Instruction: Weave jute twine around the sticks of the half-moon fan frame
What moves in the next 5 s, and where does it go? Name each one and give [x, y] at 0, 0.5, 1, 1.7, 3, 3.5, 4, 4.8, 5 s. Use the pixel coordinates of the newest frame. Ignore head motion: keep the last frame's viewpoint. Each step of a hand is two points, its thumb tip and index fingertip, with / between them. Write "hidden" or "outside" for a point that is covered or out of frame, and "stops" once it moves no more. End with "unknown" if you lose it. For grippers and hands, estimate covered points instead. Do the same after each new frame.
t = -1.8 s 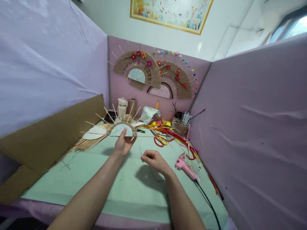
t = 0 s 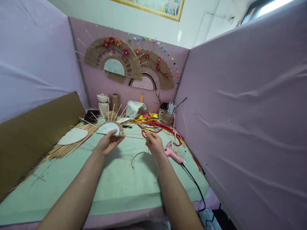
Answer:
half-moon fan frame with wooden sticks: [110, 128] [115, 131] [126, 138] [125, 138] [128, 142] [129, 143] [129, 141] [121, 136] [120, 135]
strand of jute twine: [146, 137] [150, 138] [143, 137] [144, 137] [146, 135] [147, 134] [148, 135] [155, 136] [155, 135]
left hand: [117, 131]/[118, 128] [121, 134]/[123, 131] [130, 142]/[132, 139] [130, 143]/[135, 140] [128, 143]/[135, 147] [130, 146]/[138, 143] [129, 146]/[135, 141] [122, 137]/[127, 133] [121, 136]/[126, 132]
right hand: [147, 133]/[148, 136] [151, 132]/[153, 131] [147, 135]/[148, 132] [147, 135]/[149, 132] [149, 133]/[151, 131] [149, 133]/[152, 131] [150, 133]/[151, 131] [158, 131]/[160, 130] [158, 132]/[160, 130]

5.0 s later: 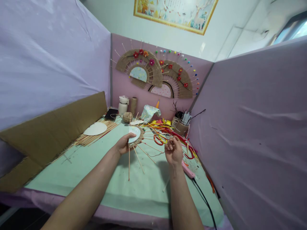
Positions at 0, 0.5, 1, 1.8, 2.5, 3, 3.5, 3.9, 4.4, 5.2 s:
half-moon fan frame with wooden sticks: [135, 135] [139, 140] [146, 152] [144, 146] [139, 140] [144, 149] [143, 154] [143, 154] [141, 152] [142, 156]
strand of jute twine: [170, 141] [167, 139] [167, 140] [166, 141] [173, 142] [162, 141] [161, 139] [161, 141] [173, 140] [171, 138]
left hand: [136, 136]/[141, 133] [139, 143]/[145, 142] [144, 155]/[151, 154] [144, 150]/[152, 143] [140, 142]/[145, 136] [143, 152]/[153, 147] [147, 146]/[151, 150] [148, 147]/[154, 145] [146, 145]/[153, 142] [148, 149]/[155, 146]

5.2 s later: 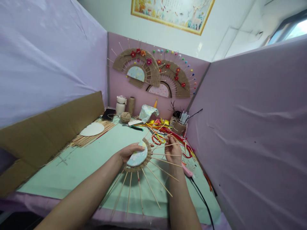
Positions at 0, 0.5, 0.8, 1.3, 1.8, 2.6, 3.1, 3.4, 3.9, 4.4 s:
half-moon fan frame with wooden sticks: [139, 156] [145, 166] [144, 164] [143, 163] [143, 166] [145, 174] [147, 176] [135, 183] [131, 170] [130, 161]
strand of jute twine: [168, 138] [154, 139] [157, 139] [166, 139] [177, 139] [150, 144] [162, 140] [163, 139] [155, 144] [160, 136]
left hand: [145, 149]/[152, 146] [150, 159]/[152, 159] [150, 158]/[153, 158] [150, 157]/[153, 154] [151, 161]/[155, 160] [154, 170]/[160, 163] [156, 170]/[161, 160] [146, 175]/[154, 167] [141, 164]/[148, 153] [139, 154]/[145, 143]
right hand: [170, 137]/[172, 136] [157, 139]/[158, 138] [160, 139]/[161, 137] [167, 138]/[169, 136] [184, 137]/[184, 137] [151, 142]/[152, 141] [163, 138]/[164, 137] [167, 138]/[166, 137] [160, 141]/[157, 143] [163, 136]/[161, 136]

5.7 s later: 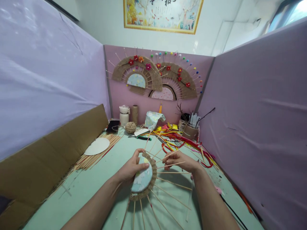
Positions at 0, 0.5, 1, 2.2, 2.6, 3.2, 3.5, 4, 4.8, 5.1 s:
half-moon fan frame with wooden sticks: [143, 176] [143, 173] [143, 172] [143, 179] [141, 172] [141, 173] [141, 173] [141, 176] [140, 178] [138, 172]
strand of jute twine: [163, 160] [164, 160] [160, 163] [175, 146] [161, 167] [159, 167] [161, 163] [163, 163] [174, 148] [174, 148]
left hand: [150, 164]/[146, 151] [149, 162]/[144, 149] [148, 159]/[142, 147] [150, 162]/[150, 158] [142, 153]/[143, 148] [141, 153]/[139, 151] [141, 154]/[139, 150] [145, 160]/[146, 155] [147, 161]/[147, 156] [142, 156]/[142, 152]
right hand: [167, 162]/[164, 163] [168, 161]/[164, 162] [163, 165]/[160, 165] [174, 145]/[176, 149] [161, 170]/[166, 171] [159, 170]/[164, 172] [161, 166]/[166, 169] [162, 167]/[166, 169] [173, 147]/[176, 151] [172, 147]/[174, 150]

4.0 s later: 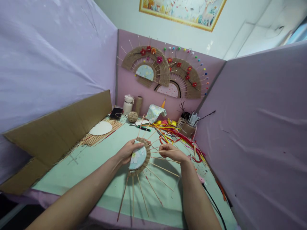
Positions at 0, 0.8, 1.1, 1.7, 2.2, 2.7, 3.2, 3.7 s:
half-moon fan frame with wooden sticks: [139, 157] [138, 159] [137, 153] [138, 150] stops
strand of jute twine: [159, 150] [171, 139] [171, 139] [148, 155] [148, 155] [151, 153] [164, 143] [167, 142]
left hand: [145, 145]/[146, 141] [146, 146]/[146, 142] [142, 141]/[142, 138] [139, 137]/[139, 134] [138, 140]/[138, 139] [139, 140]/[142, 137] [141, 142]/[143, 139] [140, 142]/[142, 140]
right hand: [158, 153]/[162, 155] [171, 138]/[172, 142] [170, 138]/[170, 141] [148, 160]/[152, 162] [147, 156]/[151, 161] [150, 154]/[154, 158] [165, 140]/[167, 144] [167, 142]/[168, 145]

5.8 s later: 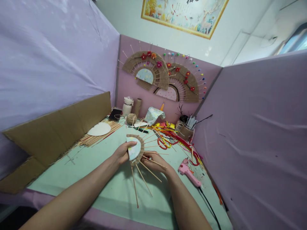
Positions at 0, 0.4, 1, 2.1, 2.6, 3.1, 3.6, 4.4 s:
half-moon fan frame with wooden sticks: [135, 149] [134, 148] [134, 148] [132, 145] [132, 146] [131, 145] [129, 143] [132, 144]
strand of jute twine: [143, 157] [143, 156] [144, 156] [156, 149] [155, 151] [155, 149] [149, 149] [143, 148]
left hand: [137, 144]/[140, 139] [137, 143]/[141, 137] [137, 143]/[142, 139] [135, 140]/[140, 138] [136, 141]/[140, 140] [135, 140]/[138, 137] [133, 138]/[135, 134] [136, 145]/[141, 140]
right hand: [144, 160]/[142, 164] [144, 159]/[143, 162] [146, 159]/[146, 162] [156, 150]/[156, 151] [155, 152]/[156, 153] [156, 148]/[155, 150] [149, 150]/[148, 152] [147, 153]/[145, 154]

